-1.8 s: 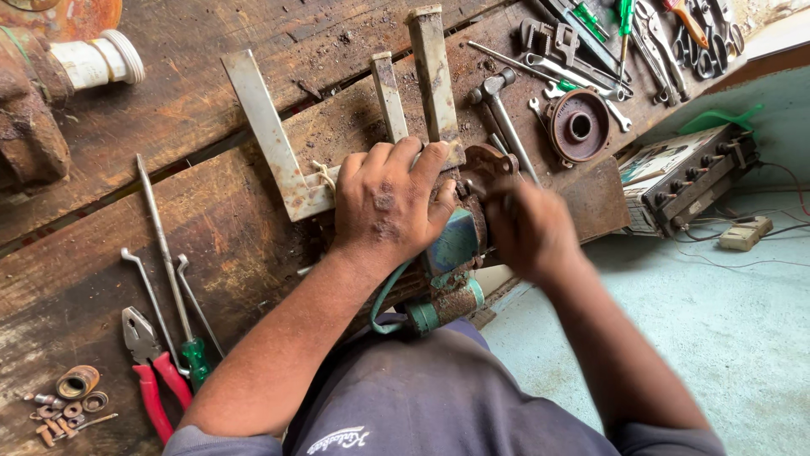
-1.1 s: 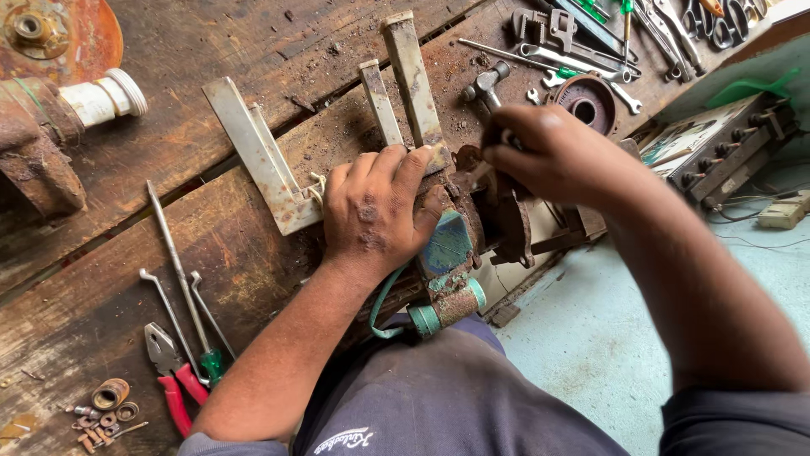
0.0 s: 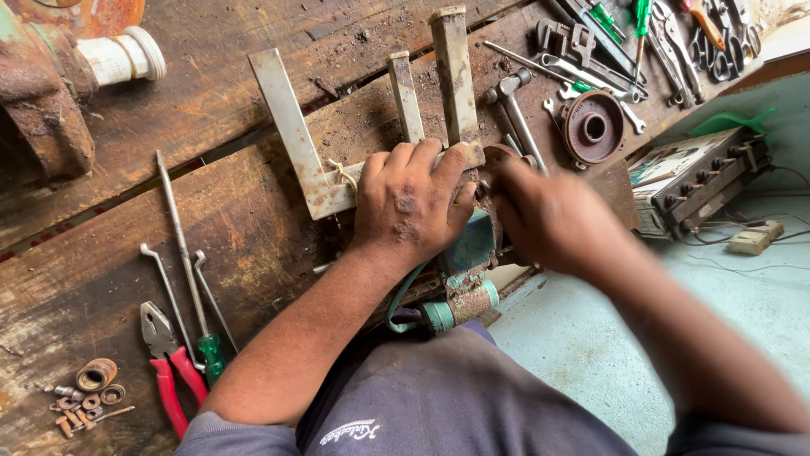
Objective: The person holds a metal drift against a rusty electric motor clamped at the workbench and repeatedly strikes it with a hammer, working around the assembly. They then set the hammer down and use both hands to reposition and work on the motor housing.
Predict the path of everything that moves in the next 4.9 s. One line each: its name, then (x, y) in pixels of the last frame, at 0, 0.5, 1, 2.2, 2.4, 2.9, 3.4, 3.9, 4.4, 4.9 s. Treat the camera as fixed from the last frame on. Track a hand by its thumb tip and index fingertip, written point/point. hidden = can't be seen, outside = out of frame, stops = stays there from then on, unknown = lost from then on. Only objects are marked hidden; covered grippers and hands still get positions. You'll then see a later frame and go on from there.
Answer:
steel ring spanner: (499, 194) (515, 218) (517, 224) (498, 229) (501, 227) (515, 219) (563, 209) (492, 143) (485, 134) (498, 157)
left hand: (468, 191)/(456, 151) (472, 189)/(459, 151) (471, 194)/(461, 150) (467, 191)/(454, 147) (464, 189)/(454, 146) (463, 187)/(451, 148) (456, 186)/(449, 144) (463, 175)/(446, 138) (464, 181)/(452, 143) (469, 179)/(456, 140)
right hand: (499, 193)/(508, 182) (511, 218)/(511, 210) (521, 232)/(520, 224) (500, 244)/(504, 233) (504, 240)/(508, 233) (527, 223)/(537, 223) (575, 215)/(580, 205) (489, 108)/(498, 113) (480, 102)/(476, 107) (501, 136)/(505, 142)

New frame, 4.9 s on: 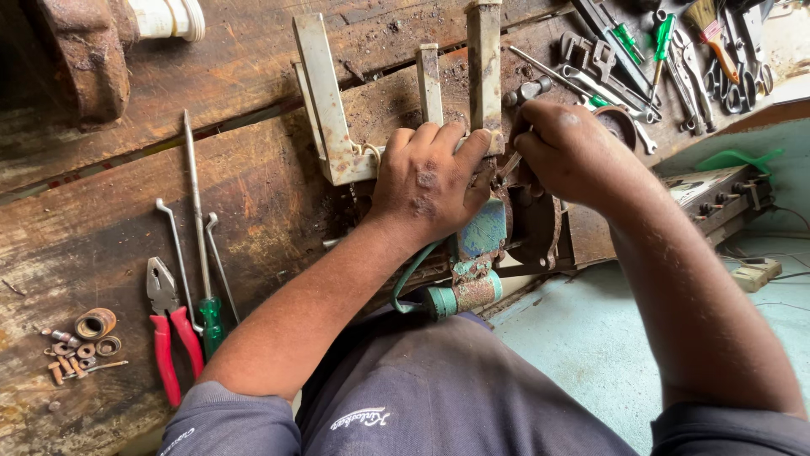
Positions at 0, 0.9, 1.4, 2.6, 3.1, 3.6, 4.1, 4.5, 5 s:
rusty teal electric motor with metal stand: (463, 200) (456, 203) (456, 207) (458, 206) (456, 207) (449, 201) (446, 206) (449, 200) (439, 203)
steel ring spanner: (515, 157) (510, 219) (532, 171) (517, 184) (510, 219) (498, 212) (494, 216) (501, 218) (495, 215)
left hand: (485, 174)/(478, 135) (479, 173)/(468, 139) (482, 173)/(470, 136) (486, 173)/(474, 134) (482, 173)/(468, 137) (475, 169)/(469, 131) (469, 171)/(462, 137) (474, 173)/(469, 135) (464, 172)/(458, 133)
right hand: (520, 136)/(523, 143) (511, 236)/(515, 225) (542, 164)/(547, 164) (521, 181)/(524, 176) (511, 236)/(516, 203) (497, 242)/(508, 202) (498, 251)/(506, 208) (501, 235)/(509, 210) (501, 239)/(507, 208)

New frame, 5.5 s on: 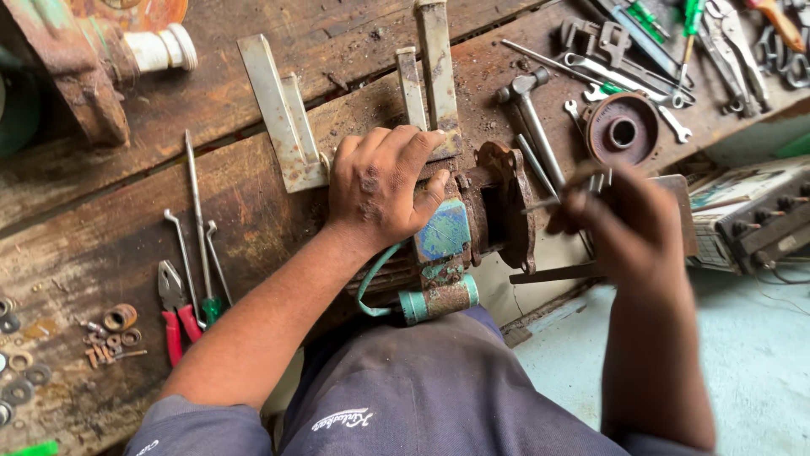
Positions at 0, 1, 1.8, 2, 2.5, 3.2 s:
rusty teal electric motor with metal stand: (420, 206) (416, 205) (408, 211) (408, 211) (404, 215) (403, 220)
steel ring spanner: (563, 198) (422, 143) (413, 153) (418, 153) (426, 153) (446, 150)
left hand: (443, 178)/(436, 140) (429, 207)/(409, 173) (433, 202)/(385, 160) (435, 198)/(387, 158) (442, 196)/(388, 158) (468, 198)/(399, 154)
right hand: (576, 201)/(570, 185) (414, 117)/(411, 137) (414, 137)/(394, 139) (419, 141)/(396, 137) (425, 140)/(410, 137) (442, 144)/(439, 135)

